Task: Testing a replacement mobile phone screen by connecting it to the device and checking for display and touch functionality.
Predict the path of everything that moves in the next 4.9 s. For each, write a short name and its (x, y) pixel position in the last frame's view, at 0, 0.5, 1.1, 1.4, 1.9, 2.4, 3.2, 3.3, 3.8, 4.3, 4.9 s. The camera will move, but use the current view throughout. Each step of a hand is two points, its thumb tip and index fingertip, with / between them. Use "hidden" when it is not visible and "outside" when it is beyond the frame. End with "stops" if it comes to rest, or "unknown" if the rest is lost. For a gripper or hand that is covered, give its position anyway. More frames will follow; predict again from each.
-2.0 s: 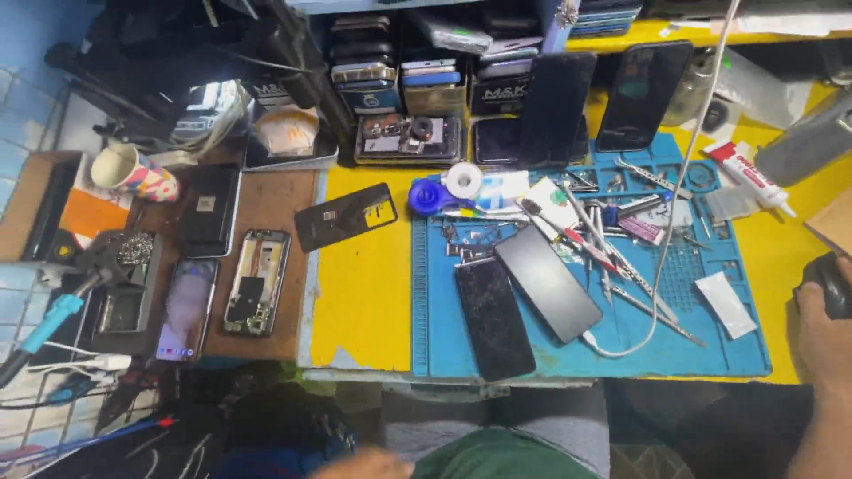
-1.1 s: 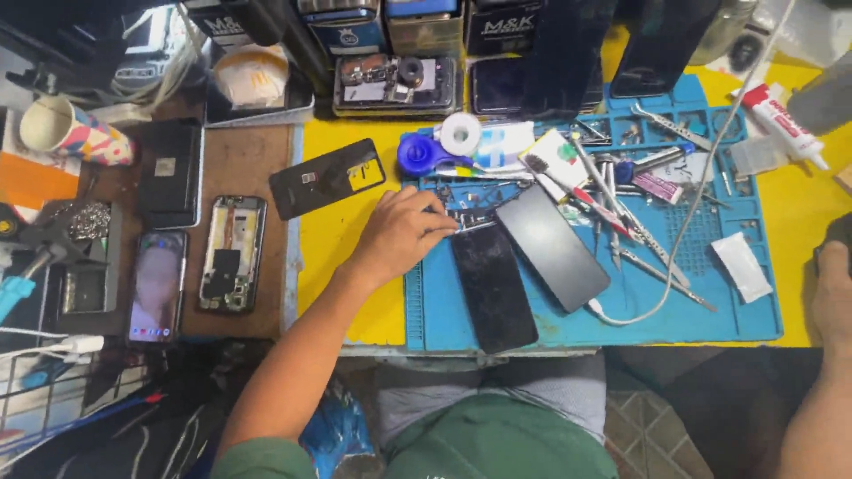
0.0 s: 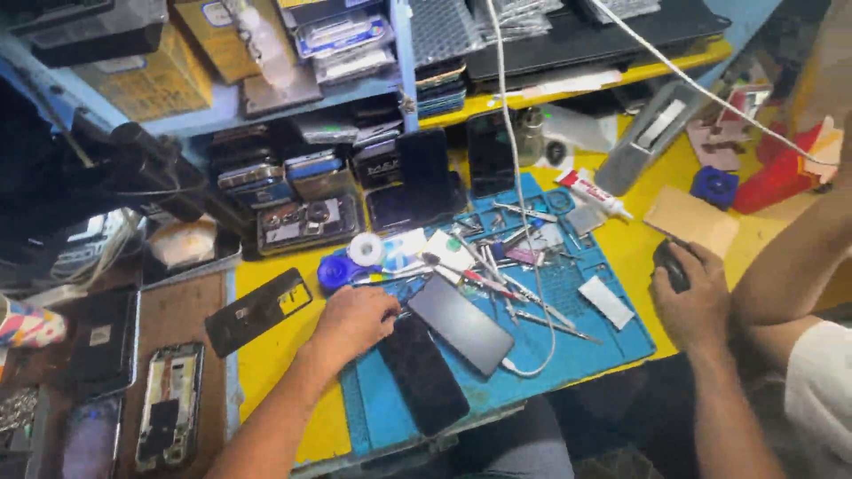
black smartphone with charging lead attached: (461, 325) (461, 325) (461, 325) (461, 325) (461, 325) (461, 325) (465, 319) (465, 321) (454, 307) (419, 274) (425, 277)
small thin metal tool: (395, 314) (392, 306) (411, 294) (413, 298) (412, 297) (410, 288) hidden hidden hidden hidden hidden
white charging cable: (518, 186) (518, 186) (518, 186) (518, 186) (518, 186) (518, 186) (518, 186) (520, 176) (524, 163) (512, 160) (514, 165)
left hand: (395, 319)/(397, 312) (398, 308)/(396, 301) (431, 276)/(430, 274) (430, 280)/(429, 275) (429, 279)/(428, 274) (415, 272)/(412, 269) (443, 309)/(427, 280) (444, 310)/(429, 283) (434, 291)/(431, 264) (382, 254)/(397, 242) (401, 267)/(405, 250)

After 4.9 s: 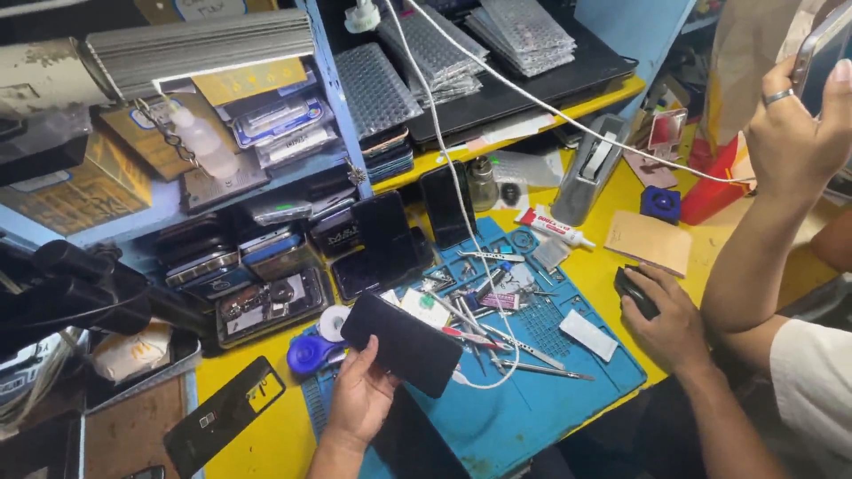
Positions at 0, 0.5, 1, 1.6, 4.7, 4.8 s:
black smartphone with charging lead attached: (402, 345) (397, 343) (390, 342) (358, 321) (378, 299) (388, 294)
white charging cable: (470, 226) (473, 221) (465, 226) (421, 270) hidden hidden
left hand: (374, 340)/(376, 320) (376, 340)/(380, 324) (374, 339)/(373, 317) (339, 329)/(340, 308) (369, 322)/(377, 327) (392, 341)/(378, 310)

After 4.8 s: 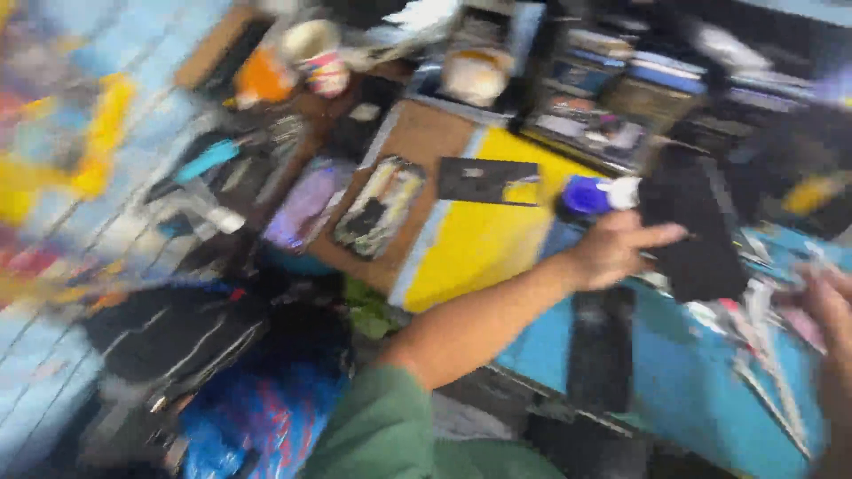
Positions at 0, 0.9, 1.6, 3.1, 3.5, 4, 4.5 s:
black smartphone with charging lead attached: (692, 226) (706, 248) (695, 235) (689, 239) (688, 241) (696, 241) (688, 243)
left hand: (654, 266)/(677, 231) (697, 249)/(707, 234) (694, 230)/(697, 216) (689, 232)/(689, 219) (690, 235)/(690, 223) (697, 235)/(699, 220) (683, 237)/(685, 220)
right hand: (819, 280)/(791, 276) (741, 251)/(742, 235) (759, 187)/(839, 189) (737, 233)/(845, 182) (823, 202)/outside (775, 234)/(758, 227) (751, 240)/(734, 236)

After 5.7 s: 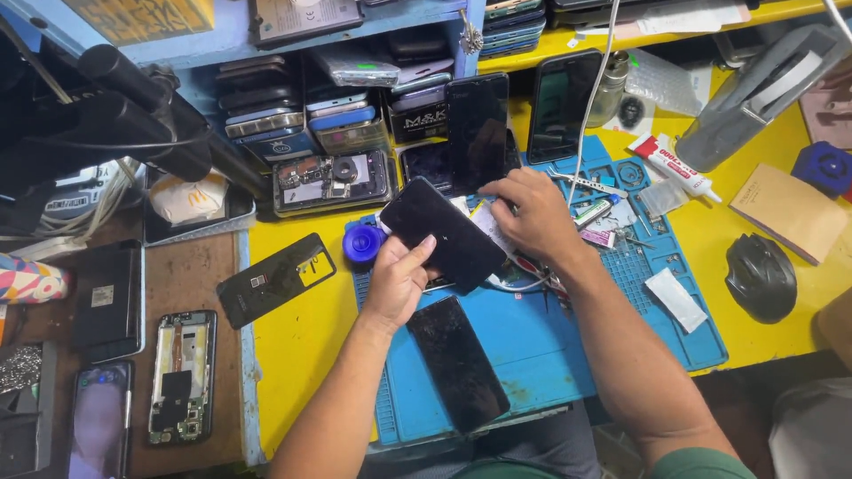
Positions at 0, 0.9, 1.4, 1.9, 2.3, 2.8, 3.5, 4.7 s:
black smartphone with charging lead attached: (443, 234) (431, 227) (418, 226) (411, 226) (411, 227) (419, 227) (429, 226) (469, 235)
white charging cable: (584, 133) (563, 126) (541, 120) (549, 137) (556, 138) (558, 132) (577, 113) (582, 132)
left hand: (433, 234)/(432, 215) (423, 228)/(423, 218) (409, 228)/(406, 218) (408, 226)/(402, 219) (404, 226)/(399, 216) (414, 230)/(408, 221) (412, 222)/(415, 200) (461, 238)/(465, 249)
right hand: (494, 193)/(483, 193) (522, 168)/(526, 160) (465, 174)/(521, 139) (447, 166)/(505, 139) (445, 167)/(505, 142) (463, 171)/(515, 139) (511, 220)/(463, 212) (523, 201)/(454, 232)

